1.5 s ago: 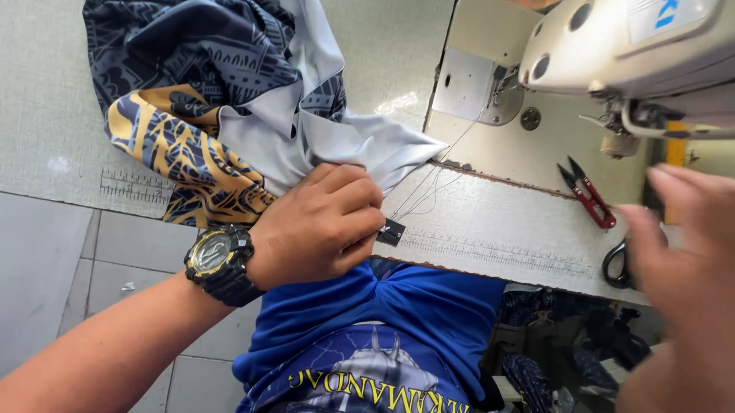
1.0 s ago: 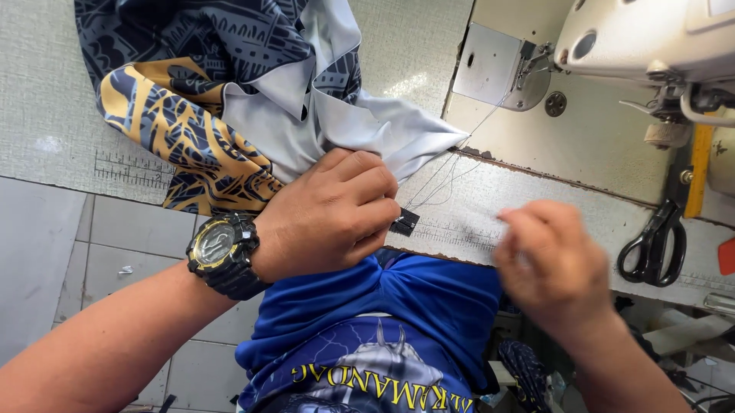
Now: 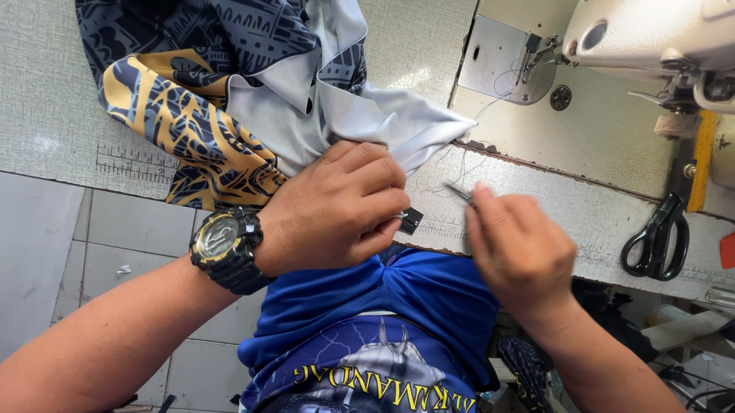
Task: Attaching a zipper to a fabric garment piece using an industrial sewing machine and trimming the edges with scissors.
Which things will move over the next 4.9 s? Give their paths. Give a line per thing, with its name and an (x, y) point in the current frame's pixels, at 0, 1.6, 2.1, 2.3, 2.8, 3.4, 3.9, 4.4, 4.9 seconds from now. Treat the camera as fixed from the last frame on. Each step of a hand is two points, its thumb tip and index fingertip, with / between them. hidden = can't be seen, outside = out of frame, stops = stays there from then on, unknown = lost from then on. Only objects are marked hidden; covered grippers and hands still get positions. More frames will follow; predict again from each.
navy and gold patterned garment with zipper: (247, 103) (420, 167) (394, 129) (373, 116) (367, 102) (368, 105) (363, 102) (362, 111) (363, 129)
red thread snips: (465, 196) (594, 153) stops
left hand: (399, 221)/(397, 208) (316, 132)/(320, 91) (360, 187)/(335, 91) (363, 180)/(348, 93) (357, 176)/(353, 94) (362, 180)/(355, 79) (348, 169)/(336, 72) (361, 189)/(340, 91) (335, 202)/(365, 107)

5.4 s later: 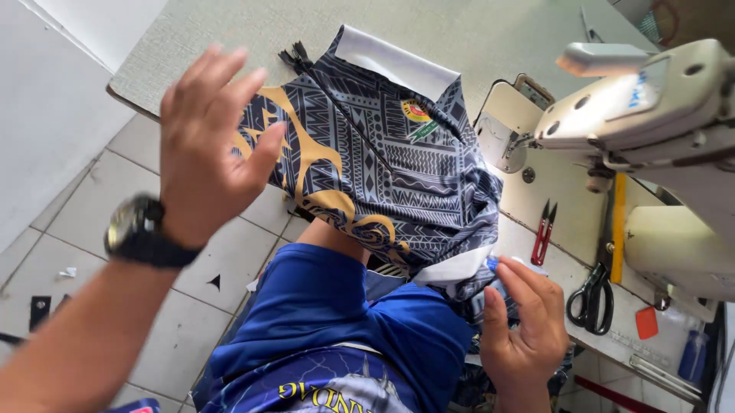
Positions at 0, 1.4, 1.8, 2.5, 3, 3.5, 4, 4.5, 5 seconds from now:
navy and gold patterned garment with zipper: (385, 166) (397, 319) (420, 305) (481, 350) (394, 365) stops
gray fabric piece with black stitched edge: hidden hidden hidden outside outside (436, 340) (440, 356) (447, 387) (439, 376)
left hand: (280, 131)/(267, 85) (355, 310)/(361, 294) (380, 328)/(386, 313) (450, 376)/(461, 359) (436, 406)/(430, 398) (435, 364)/(442, 336) (478, 350)/(485, 347) (495, 349)/(497, 325) (492, 337)/(490, 333)
right hand: (487, 288)/(496, 267) (478, 331)/(482, 317) outside outside outside outside/(450, 383) (428, 367)/(417, 373) (437, 392)/(422, 399) (417, 382)/(416, 389)

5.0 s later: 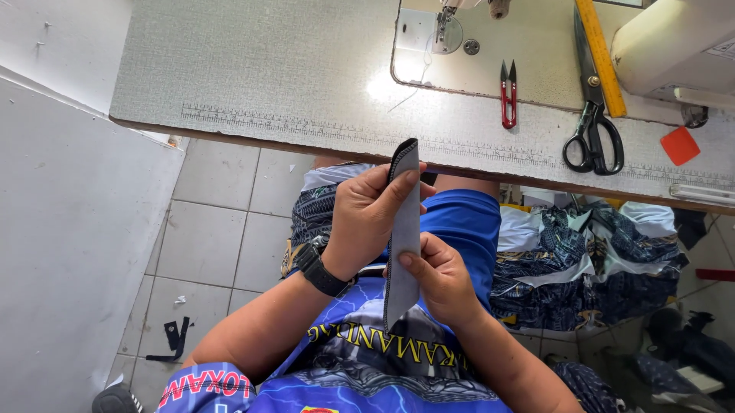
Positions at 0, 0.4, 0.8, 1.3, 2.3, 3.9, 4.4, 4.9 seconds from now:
gray fabric piece with black stitched edge: (403, 233) (421, 244) (443, 237) (397, 190) (393, 185) (404, 188) hidden hidden
left hand: (415, 173)/(423, 177) (470, 246)/(464, 222) (541, 321)/(520, 315) (394, 120)/(374, 151) (386, 116)/(364, 149) (395, 153)/(386, 117) unknown
right hand: (399, 253)/(402, 260) (410, 270)/(404, 251) (411, 271)/(401, 259) (413, 260)/(403, 257) (422, 247)/(416, 253) (411, 166)/(417, 151) unknown

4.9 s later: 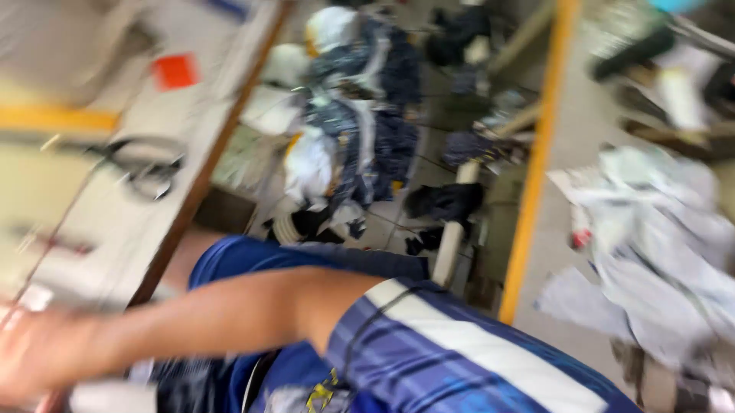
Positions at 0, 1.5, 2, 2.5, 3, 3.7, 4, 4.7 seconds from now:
large black scissors: (115, 158) (70, 162) (74, 189) (150, 372) (146, 371) (130, 381) (121, 383) (116, 386)
gray fabric piece with black stitched edge: hidden outside outside outside outside outside outside (0, 410)
right hand: (4, 379)/outside (127, 184)/(98, 157) (86, 226)/(65, 171) (181, 375)/(182, 367) (175, 368)/(177, 368) (165, 378)/(163, 380) (154, 379)/(154, 381) (153, 381)/(147, 384)

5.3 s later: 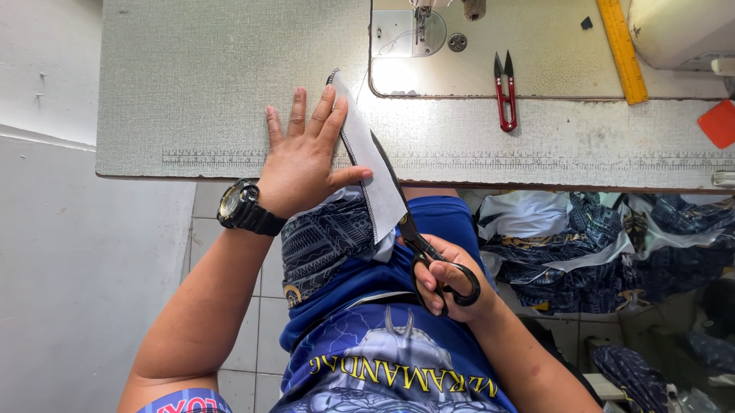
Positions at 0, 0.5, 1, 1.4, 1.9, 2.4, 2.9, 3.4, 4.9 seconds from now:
large black scissors: (409, 229) (409, 222) (402, 211) (393, 226) (403, 260) (428, 267) (439, 268) stops
gray fabric piece with black stitched edge: (369, 158) (374, 164) (371, 167) (360, 183) (350, 193) (349, 204) (348, 211) (353, 214) (357, 218)
left hand: (373, 176)/(343, 104) (376, 186)/(349, 111) (377, 191)/(353, 115) (347, 155)/(318, 108) (330, 164)/(323, 173) (342, 180)/(317, 191) (343, 189)/(318, 200) (354, 185)/(343, 192) (345, 176)/(318, 204)
right hand: (434, 264)/(402, 238) (429, 247)/(398, 231) (420, 241)/(393, 222) (396, 287)/(392, 237) (411, 338)/(408, 273) (441, 347)/(443, 274) (450, 352)/(455, 278) (457, 356)/(458, 280) (438, 347)/(446, 273)

